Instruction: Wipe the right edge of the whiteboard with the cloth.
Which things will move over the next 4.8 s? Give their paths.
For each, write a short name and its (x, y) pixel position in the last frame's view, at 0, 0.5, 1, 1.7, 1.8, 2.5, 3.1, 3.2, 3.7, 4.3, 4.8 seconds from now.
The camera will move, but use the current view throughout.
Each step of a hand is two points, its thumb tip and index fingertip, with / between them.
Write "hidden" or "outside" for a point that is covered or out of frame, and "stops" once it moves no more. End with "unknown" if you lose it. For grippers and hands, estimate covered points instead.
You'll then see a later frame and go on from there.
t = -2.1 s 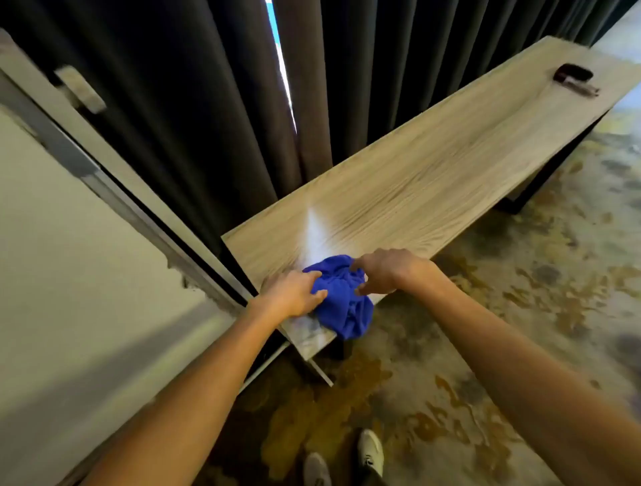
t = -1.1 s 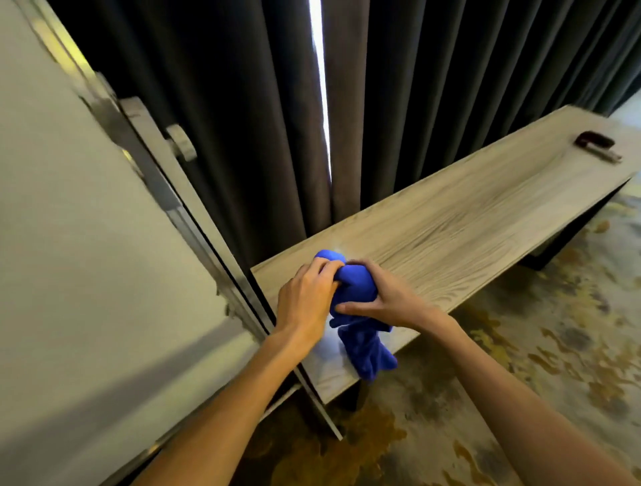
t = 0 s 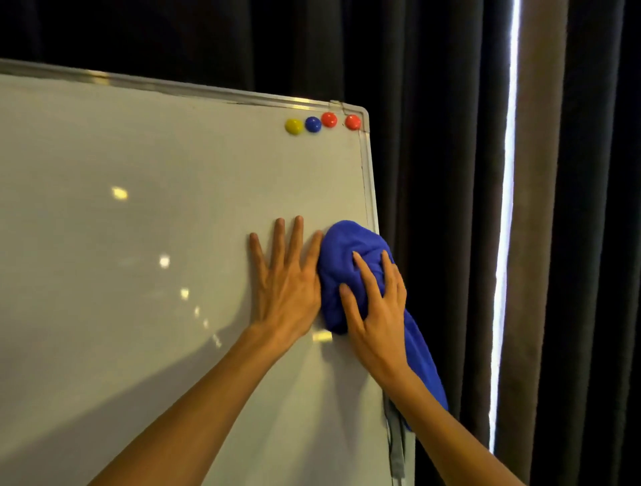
blue cloth: (356, 276) (352, 153) (358, 221) (357, 240) (352, 206) (374, 321) (441, 439) (430, 433) (439, 427) outside outside
left hand: (320, 267)/(314, 227) (337, 222)/(322, 186) (331, 226)/(318, 188) (330, 226)/(317, 188) (332, 231)/(318, 191) (332, 236)/(317, 200) (359, 324)/(343, 280) (361, 338)/(344, 293) (364, 364)/(347, 317) (362, 363)/(345, 316) (363, 370)/(346, 322)
right hand: (345, 287)/(358, 251) (353, 152)/(378, 132) (361, 225)/(379, 202) (359, 238)/(376, 216) (353, 202)/(374, 182) (374, 327)/(379, 286) (430, 407)/(407, 373) (429, 407)/(420, 377) (447, 421)/(446, 403) outside outside

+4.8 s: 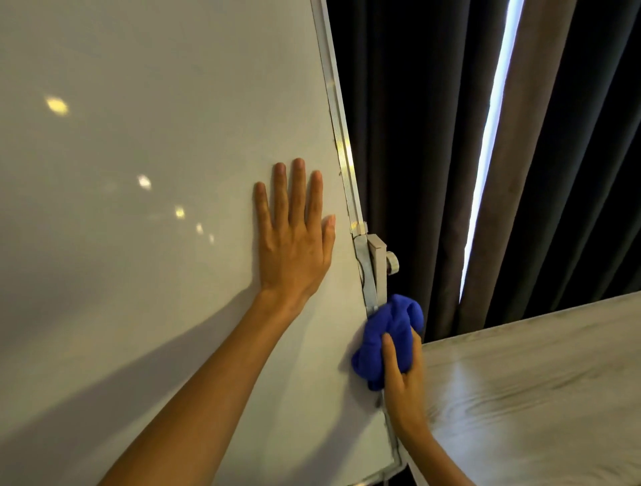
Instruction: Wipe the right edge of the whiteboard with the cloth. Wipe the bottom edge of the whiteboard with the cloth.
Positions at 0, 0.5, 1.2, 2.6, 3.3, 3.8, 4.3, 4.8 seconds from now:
blue cloth: (388, 339) (376, 325) (380, 368) outside outside outside outside outside
left hand: (333, 214)/(309, 166) (330, 283)/(312, 234) (326, 295)/(313, 250) (97, 435)/(105, 386) (24, 480)/(43, 427) outside outside outside
right hand: (384, 338)/(389, 321) (371, 320)/(388, 299) (383, 362)/(379, 346) outside outside outside outside outside

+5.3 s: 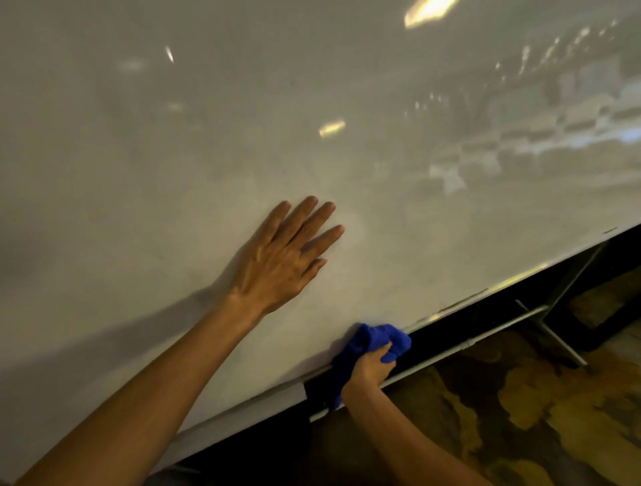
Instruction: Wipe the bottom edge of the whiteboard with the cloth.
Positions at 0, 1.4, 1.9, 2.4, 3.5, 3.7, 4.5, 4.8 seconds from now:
blue cloth: (369, 351) (310, 408) (314, 419) (318, 432) (216, 456) outside (199, 469) (281, 391)
left hand: (325, 257)/(342, 217) (197, 313)/(205, 274) (103, 363)/(106, 318) (96, 370)/(97, 323) (105, 367)/(108, 323) stops
right hand: (383, 340)/(377, 341) (309, 401)/(305, 397) unknown

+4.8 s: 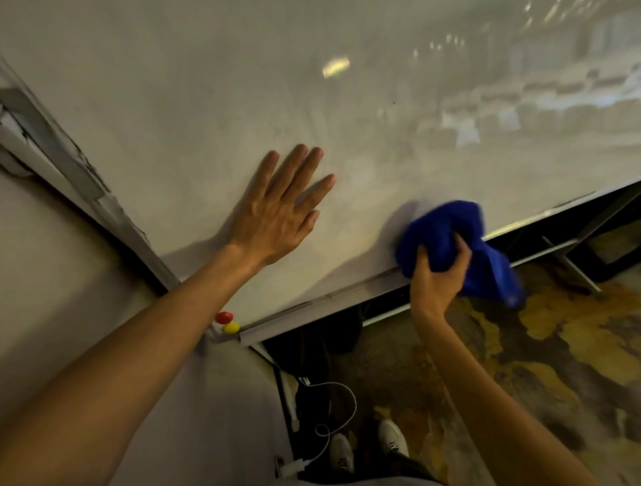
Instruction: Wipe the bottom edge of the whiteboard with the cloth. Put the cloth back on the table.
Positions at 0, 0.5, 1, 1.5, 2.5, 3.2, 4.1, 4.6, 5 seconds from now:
blue cloth: (456, 246) (313, 306) (372, 286) (345, 294) (415, 269) (537, 245) outside outside outside
left hand: (322, 211)/(334, 165) (321, 209)/(333, 164) (320, 210)/(331, 164) (323, 209)/(335, 164) (325, 210)/(335, 164) (508, 217)/(514, 201) outside outside outside
right hand: (422, 247)/(452, 234) (266, 336)/(270, 304) (322, 308)/(333, 282) (311, 320)/(310, 291) (393, 286)/(398, 261) (544, 228)/(532, 200) outside outside outside

